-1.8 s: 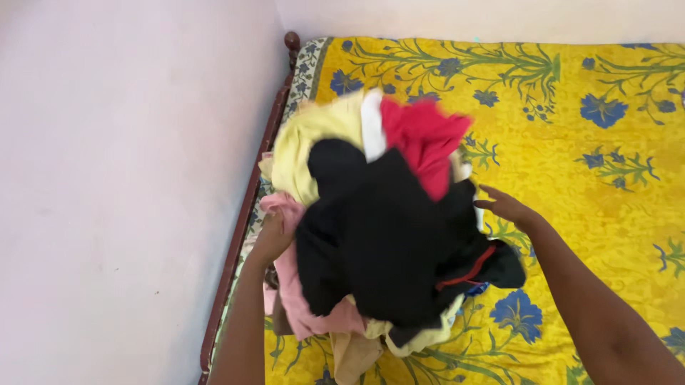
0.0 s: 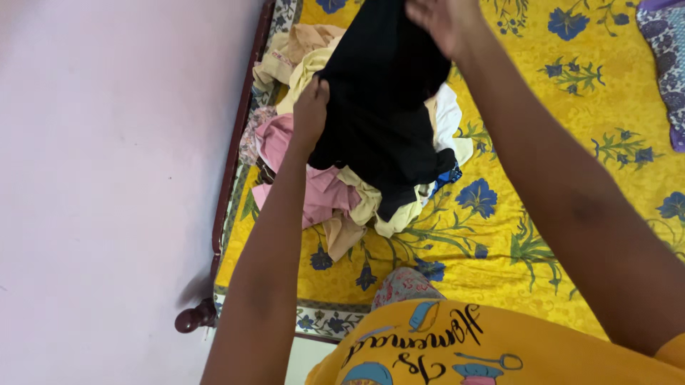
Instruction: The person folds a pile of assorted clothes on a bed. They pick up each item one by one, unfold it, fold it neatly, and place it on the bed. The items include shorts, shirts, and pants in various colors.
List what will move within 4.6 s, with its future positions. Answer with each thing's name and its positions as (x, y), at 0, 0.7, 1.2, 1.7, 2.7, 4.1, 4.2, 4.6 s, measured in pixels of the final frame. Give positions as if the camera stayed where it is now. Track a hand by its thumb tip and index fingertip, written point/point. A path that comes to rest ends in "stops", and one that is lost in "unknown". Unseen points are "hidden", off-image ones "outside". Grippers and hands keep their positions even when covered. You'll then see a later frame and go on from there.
black shorts with red piping: (380, 96) (357, 168) (372, 156) (350, 196) (356, 177) (361, 185) (358, 184) (360, 195)
left hand: (327, 83)/(325, 86) (337, 138)/(330, 116) (342, 161)/(337, 131) (362, 162)/(356, 140) (245, 162)/(255, 146) (338, 109)/(360, 113) (332, 104)/(356, 108) (388, 145)/(373, 149)
right hand: outside (374, 118)/(357, 124) (406, 112)/(386, 114) (357, 191)/(362, 152) (492, 118)/(480, 105) (404, 175)/(411, 165) (409, 170)/(417, 156) (395, 136)/(386, 128)

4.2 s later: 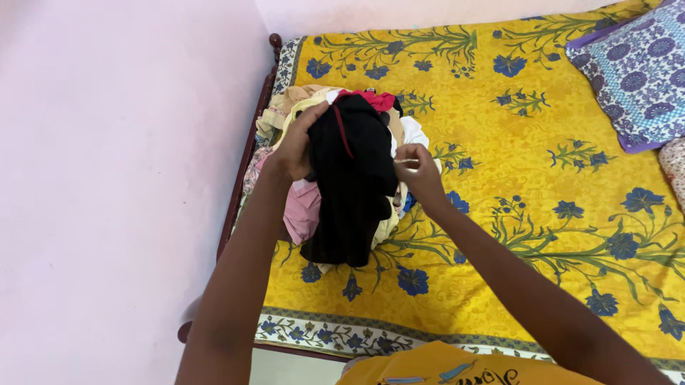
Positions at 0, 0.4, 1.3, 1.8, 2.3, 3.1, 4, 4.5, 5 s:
black shorts with red piping: (348, 180) (350, 186) (377, 215) (373, 218) (338, 211) (338, 149) (350, 161) (389, 159) (367, 144)
left hand: (323, 105)/(344, 109) (372, 133)/(360, 143) (379, 137)/(392, 140) (394, 169)/(382, 159) (254, 164)/(252, 156) (206, 118)/(210, 119) (331, 108)/(309, 66) (324, 124)/(319, 99) (325, 77)/(336, 54)
right hand: (394, 168)/(400, 156) (379, 134)/(371, 129) (374, 217)/(364, 223) (391, 148)/(380, 150) (419, 140)/(436, 142) (457, 70)/(453, 58) (395, 142)/(378, 114) (417, 104)/(396, 86) (407, 142)/(425, 74)

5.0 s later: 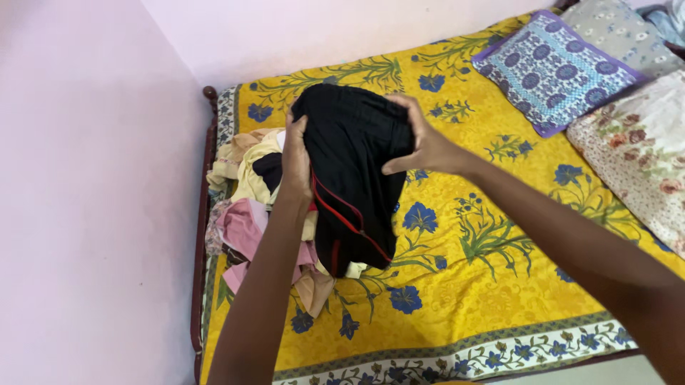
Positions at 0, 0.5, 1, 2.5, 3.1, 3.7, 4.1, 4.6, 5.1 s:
black shorts with red piping: (353, 171) (399, 187) (479, 237) (460, 194) (453, 202) (501, 201) (510, 207) (521, 197) (521, 197)
red long-sleeved shirt: (353, 133) (353, 133) (353, 133) (353, 133) (353, 133) (353, 133) (353, 133) (353, 133) (310, 62)
left hand: (304, 120)/(306, 99) (347, 168)/(342, 140) (432, 150)/(391, 125) (445, 217)/(433, 209) (427, 195)/(405, 204) (474, 200)/(460, 205) (459, 217)/(445, 219) (385, 227)/(383, 227) (312, 233)/(313, 231)
right hand: (389, 162)/(390, 102) (474, 151)/(459, 125) (551, 162)/(514, 132) (509, 210)/(499, 198) (486, 205)/(501, 206) (541, 189)/(544, 179) (552, 196)/(553, 187) (432, 190)/(426, 186) (334, 183)/(331, 178)

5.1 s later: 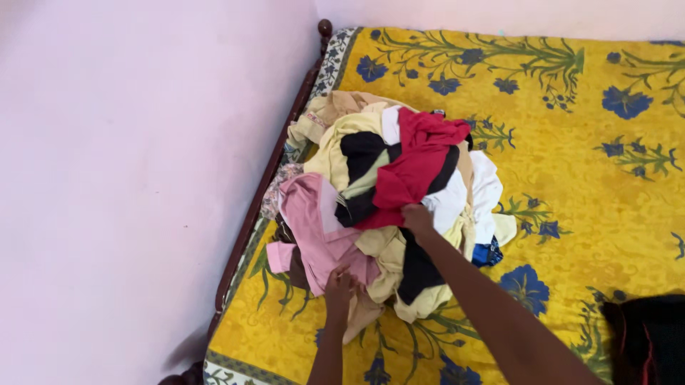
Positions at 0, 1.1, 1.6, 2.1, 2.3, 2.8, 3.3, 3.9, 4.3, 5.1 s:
red long-sleeved shirt: (415, 169) (497, 267) (417, 290) (473, 321) (484, 346) (457, 305) (443, 255) (453, 232) (474, 255) (532, 279)
left hand: (347, 272)/(350, 266) (504, 267)/(510, 242) (355, 284)/(360, 267) (491, 307)/(470, 277) (568, 356)/(560, 316) (359, 287)/(352, 283) (317, 300)/(317, 261) (448, 167)/(425, 185) (483, 223)/(474, 220) (410, 241)/(447, 227)
right hand: (399, 214)/(398, 205) (627, 316)/(581, 251) (527, 291)/(503, 227) outside/(521, 245) outside/(564, 259) (617, 277)/outside outside/(649, 212) (565, 183)/(548, 186) (530, 285)/(560, 209) (596, 250)/(581, 234)

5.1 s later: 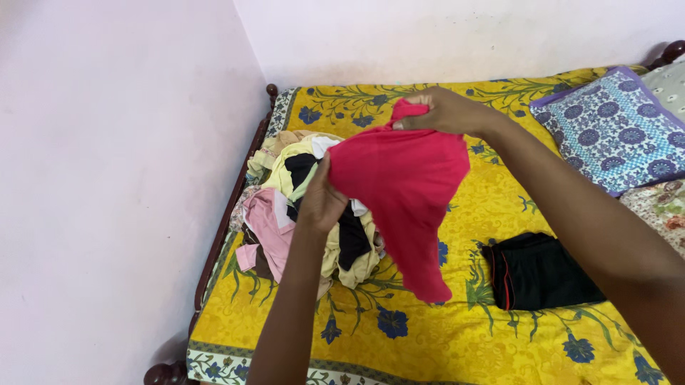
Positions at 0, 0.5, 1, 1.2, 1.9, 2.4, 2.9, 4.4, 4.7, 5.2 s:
red long-sleeved shirt: (407, 187) (408, 183) (441, 140) (443, 175) (475, 178) (474, 177) (455, 182) (414, 278) (468, 155) (446, 188)
left hand: (327, 156)/(348, 150) (353, 184)/(363, 181) (276, 224)/(277, 231) (320, 198)/(323, 184) (439, 267)/(425, 256) (380, 210)/(375, 209) (344, 183)/(349, 183) (357, 284)/(368, 283) (390, 129)/(388, 119) (364, 190)/(365, 187)
right hand: (396, 127)/(396, 128) (394, 136)/(412, 126) (442, 72)/(446, 69) (415, 138)/(415, 126) (486, 115)/(498, 112) (504, 119)/(504, 115) (542, 122)/(527, 113) (454, 328)/(452, 324) (540, 159)/(538, 162) (495, 220)/(489, 214)

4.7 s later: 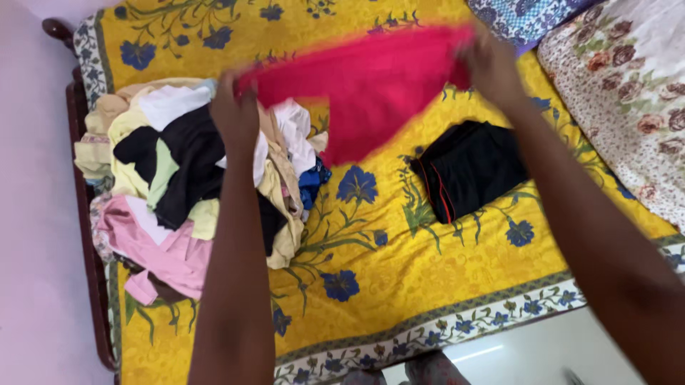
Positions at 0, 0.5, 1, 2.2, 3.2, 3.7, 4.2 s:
red long-sleeved shirt: (369, 86) (360, 142) (376, 197) (361, 169) (362, 169) (358, 146) (355, 150)
left hand: (251, 90)/(241, 75) (264, 184)/(262, 178) (340, 212)/(343, 199) (351, 189)/(344, 191) (354, 196)/(357, 203) (346, 143)/(348, 140) (355, 145)/(348, 134)
right hand: (460, 55)/(457, 58) (428, 164)/(419, 156) (415, 261)/(408, 256) (383, 184)/(392, 184) (366, 169)/(363, 171) (383, 137)/(376, 148) (363, 146)/(371, 132)

